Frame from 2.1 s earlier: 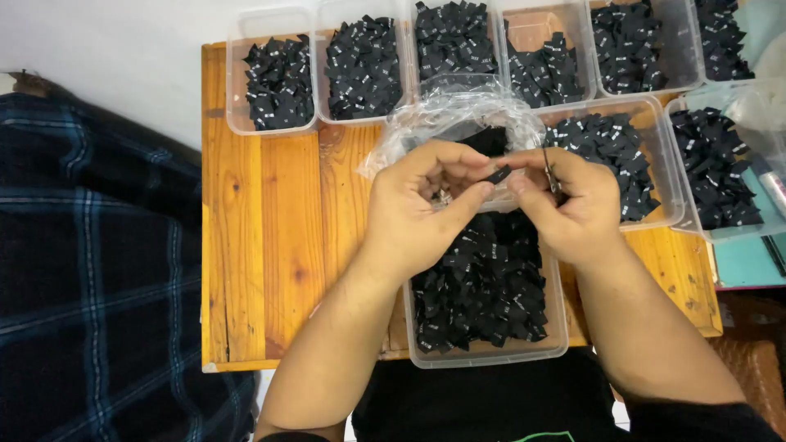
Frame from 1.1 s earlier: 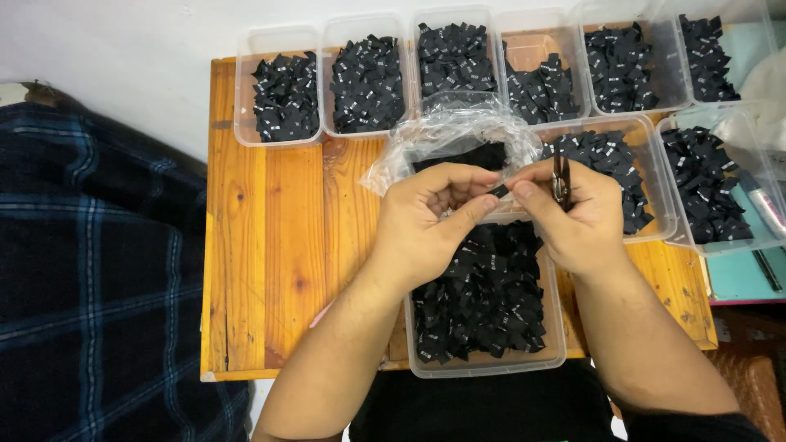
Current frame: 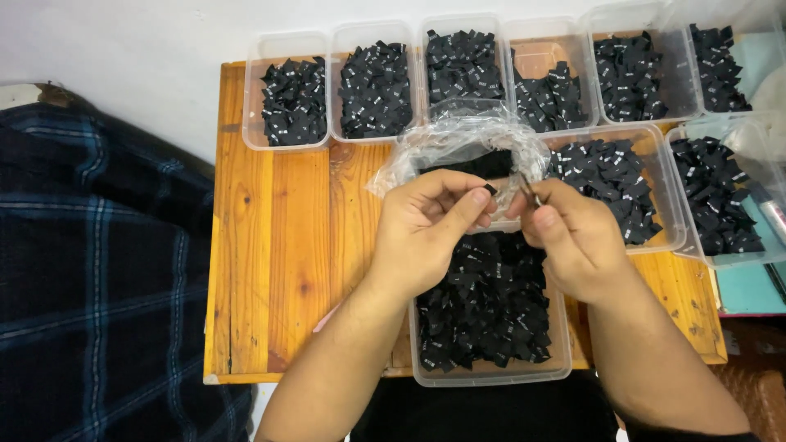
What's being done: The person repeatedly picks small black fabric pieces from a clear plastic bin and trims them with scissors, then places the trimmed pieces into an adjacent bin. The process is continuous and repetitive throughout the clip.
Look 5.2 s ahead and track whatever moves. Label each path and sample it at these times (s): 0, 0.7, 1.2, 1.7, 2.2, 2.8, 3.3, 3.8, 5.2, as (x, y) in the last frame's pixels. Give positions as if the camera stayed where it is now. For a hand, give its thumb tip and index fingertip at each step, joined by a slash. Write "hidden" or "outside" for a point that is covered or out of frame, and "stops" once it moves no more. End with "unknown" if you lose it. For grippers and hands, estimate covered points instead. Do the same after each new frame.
small dark thread snips: (531, 194) (511, 209) (511, 214) (513, 213) (510, 215) (508, 216) (504, 215) (494, 203) (547, 203)
small black fabric label: (489, 189) (497, 206) (496, 211) (499, 213) (497, 214) (494, 214) (490, 212) (482, 197) (495, 201)
left hand: (485, 195)/(489, 186) (494, 203)/(495, 197) (496, 207)/(500, 209) (497, 210)/(502, 213) (497, 210)/(502, 216) (495, 211)/(498, 215) (492, 208)/(496, 215) (478, 200)/(481, 203) (488, 202)/(489, 188)
right hand: (541, 206)/(507, 217) (520, 209)/(511, 228) (517, 217)/(510, 229) (520, 218)/(514, 229) (519, 217)/(513, 231) (513, 219)/(510, 231) (512, 220)/(511, 232) (506, 203)/(509, 232) (506, 219)/(507, 201)

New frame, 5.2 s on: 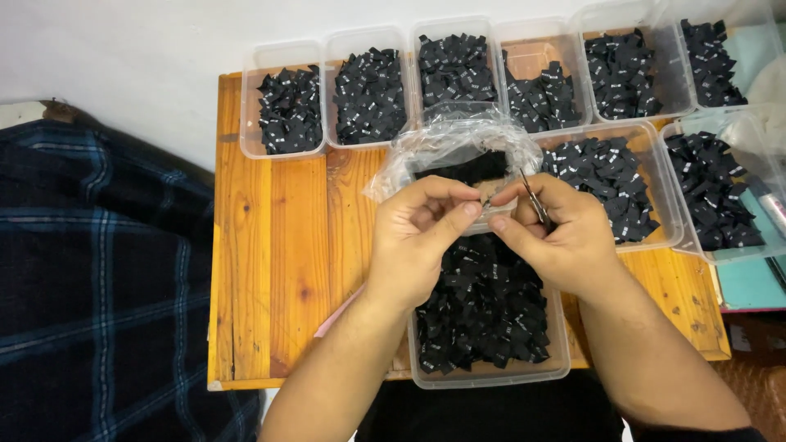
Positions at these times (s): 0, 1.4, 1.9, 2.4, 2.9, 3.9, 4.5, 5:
small dark thread snips: (537, 203) (544, 199) (541, 200) (544, 200) (538, 194) (496, 217) (491, 222) (488, 221)
small black fabric label: (483, 203) (492, 209) (494, 215) (500, 225) (477, 204) (479, 216) stops
left hand: (476, 204)/(477, 189) (484, 212)/(487, 198) (492, 215)/(489, 190) (496, 226)/(494, 191) (470, 204)/(469, 178) (477, 215)/(479, 210) (474, 216)/(477, 219) (474, 217)/(476, 217)
right hand: (497, 220)/(498, 201) (505, 214)/(503, 206) (503, 215)/(503, 210) (508, 223)/(505, 218) (520, 210)/(502, 204) (508, 226)/(493, 241) (503, 228)/(492, 244) (500, 226)/(490, 243)

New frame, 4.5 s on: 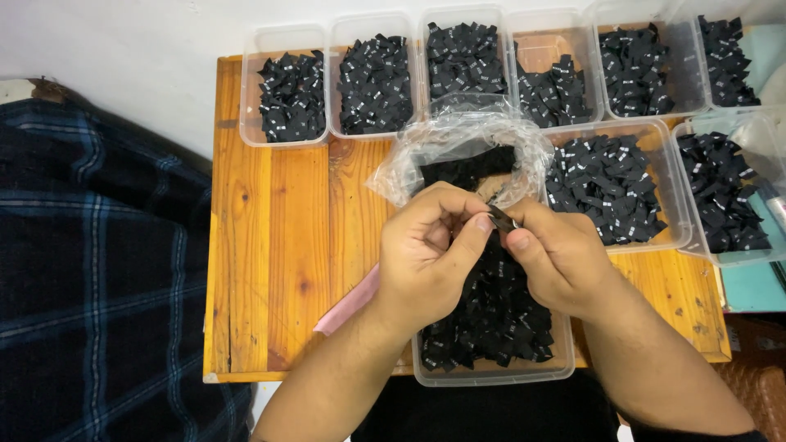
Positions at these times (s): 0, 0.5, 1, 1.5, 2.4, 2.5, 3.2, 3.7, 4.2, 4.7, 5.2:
small dark thread snips: (502, 219) (499, 217) (496, 214) (490, 206) (501, 192) (495, 197) (489, 209) (490, 209) (494, 209) (492, 209) (521, 191)
small black fabric label: (490, 216) (488, 214) (485, 211) (478, 200) (477, 194) (476, 195) (474, 204) (477, 206) (480, 206) (478, 206) (492, 206)
left hand: (489, 213)/(491, 216) (488, 213)/(490, 213) (482, 209)/(488, 209) (476, 199)/(481, 200) (472, 194)/(477, 197) (471, 194)/(480, 199) (467, 202)/(478, 208) (470, 204)/(479, 208) (474, 205)/(481, 209) (474, 205)/(481, 212) (488, 209)/(489, 201)
right hand: (515, 225)/(501, 241) (511, 223)/(499, 240) (508, 219)/(500, 239) (504, 212)/(498, 236) (520, 196)/(502, 231) (511, 204)/(496, 232) (503, 215)/(495, 235) (503, 216)/(494, 234) (507, 212)/(499, 232) (504, 216)/(498, 236) (530, 200)/(504, 222)

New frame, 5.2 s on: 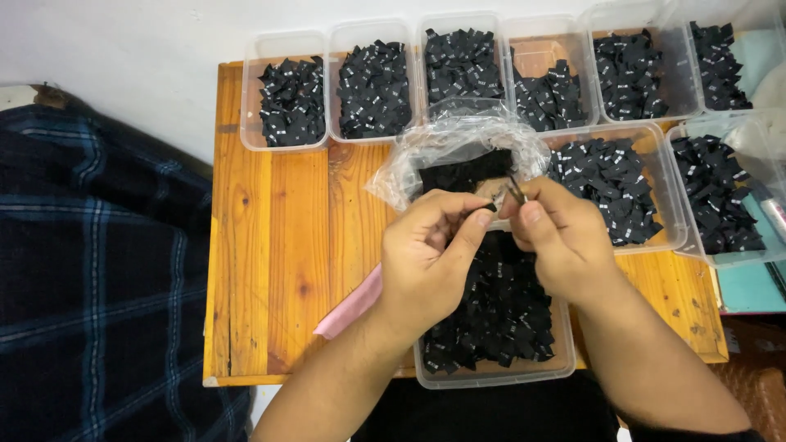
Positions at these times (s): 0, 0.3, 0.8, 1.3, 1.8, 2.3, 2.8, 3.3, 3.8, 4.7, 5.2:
small dark thread snips: (517, 193) (544, 202) (568, 184) (646, 173) (617, 176) (615, 170) (611, 173) (551, 202) (528, 216) (537, 200) (539, 197)
small black fabric label: (489, 207) (490, 218) (509, 205) (610, 171) hidden hidden hidden hidden hidden hidden hidden
small black fabric label: hidden hidden hidden hidden hidden hidden (458, 276) (477, 212) (482, 217) (489, 217) (491, 217)
left hand: (485, 210)/(486, 202) (506, 220)/(492, 188) (468, 198)/(474, 174) (470, 198)/(454, 173) (477, 217)/(487, 215) (450, 246)/(453, 256) (466, 288)/(446, 287) (481, 226)/(459, 211) (481, 231)/(471, 211) (486, 224)/(482, 210) (488, 222)/(489, 211)
right hand: (527, 201)/(501, 223) (512, 210)/(505, 207) (528, 202)/(523, 200) (610, 174)/(608, 182) (591, 184)/(581, 170) (586, 180)/(576, 166) (580, 181)/(570, 167) (510, 216)/(507, 205) (494, 234)/(491, 226) (500, 220)/(503, 212) (502, 214)/(503, 210)

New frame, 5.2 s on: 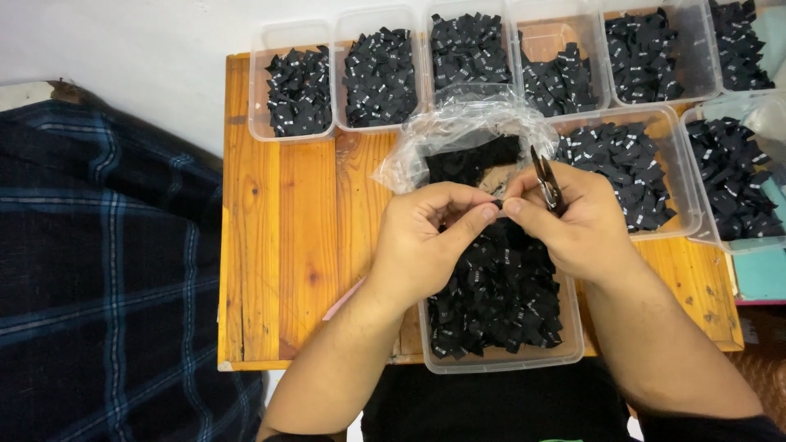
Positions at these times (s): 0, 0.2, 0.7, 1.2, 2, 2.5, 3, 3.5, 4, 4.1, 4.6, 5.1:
small dark thread snips: (547, 183) (547, 184) (506, 186) (495, 203) (499, 202) (494, 204) (496, 187) (488, 197) (488, 198) (487, 198) (486, 198) (482, 195)
small black fabric label: (497, 204) (497, 202) (473, 190) (469, 196) (475, 202) (473, 200) (462, 185) (464, 186) (469, 191) (468, 191) (465, 188) (465, 186)
left hand: (495, 208)/(495, 197) (497, 206)/(496, 195) (465, 190)/(470, 182) (465, 194)/(469, 193) (472, 198)/(475, 201) (471, 200)/(473, 203) (463, 190)/(461, 172) (460, 192)/(464, 185) (467, 195)/(469, 189) (468, 196)/(470, 191) (468, 190)/(469, 186) (465, 189)/(466, 186)
right hand: (509, 201)/(510, 196) (509, 201)/(508, 196) (520, 191)/(489, 197) (496, 202)/(481, 205) (498, 208)/(491, 212) (500, 210)/(494, 216) (509, 193)/(497, 215) (498, 203)/(489, 215) (500, 205)/(492, 221) (500, 204)/(493, 220) (500, 206)/(495, 224) (499, 202)/(491, 231)

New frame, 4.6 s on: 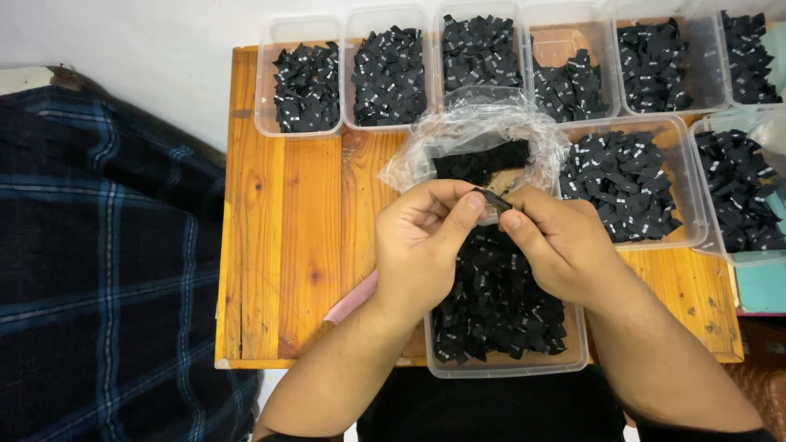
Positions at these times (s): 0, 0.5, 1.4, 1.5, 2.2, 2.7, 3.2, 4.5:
small dark thread snips: (496, 201) (492, 198) (492, 197) (492, 197) (503, 190) (550, 193) (548, 200) (572, 193)
small black fabric label: (478, 190) (476, 188) (475, 188) (475, 188) (481, 189) (487, 192) (494, 207) (514, 214)
left hand: (481, 193)/(482, 189) (476, 191)/(477, 189) (476, 192)/(481, 193) (479, 194)/(482, 194) (480, 193)/(483, 189) (485, 196)/(491, 175) (495, 213)/(490, 164) (500, 215)/(493, 198)
right hand: (510, 211)/(504, 228) (510, 206)/(500, 235) (508, 203)/(500, 231) (506, 202)/(498, 230) (520, 201)/(503, 235) (526, 201)/(509, 204) (514, 209)/(512, 203) (528, 203)/(529, 198)

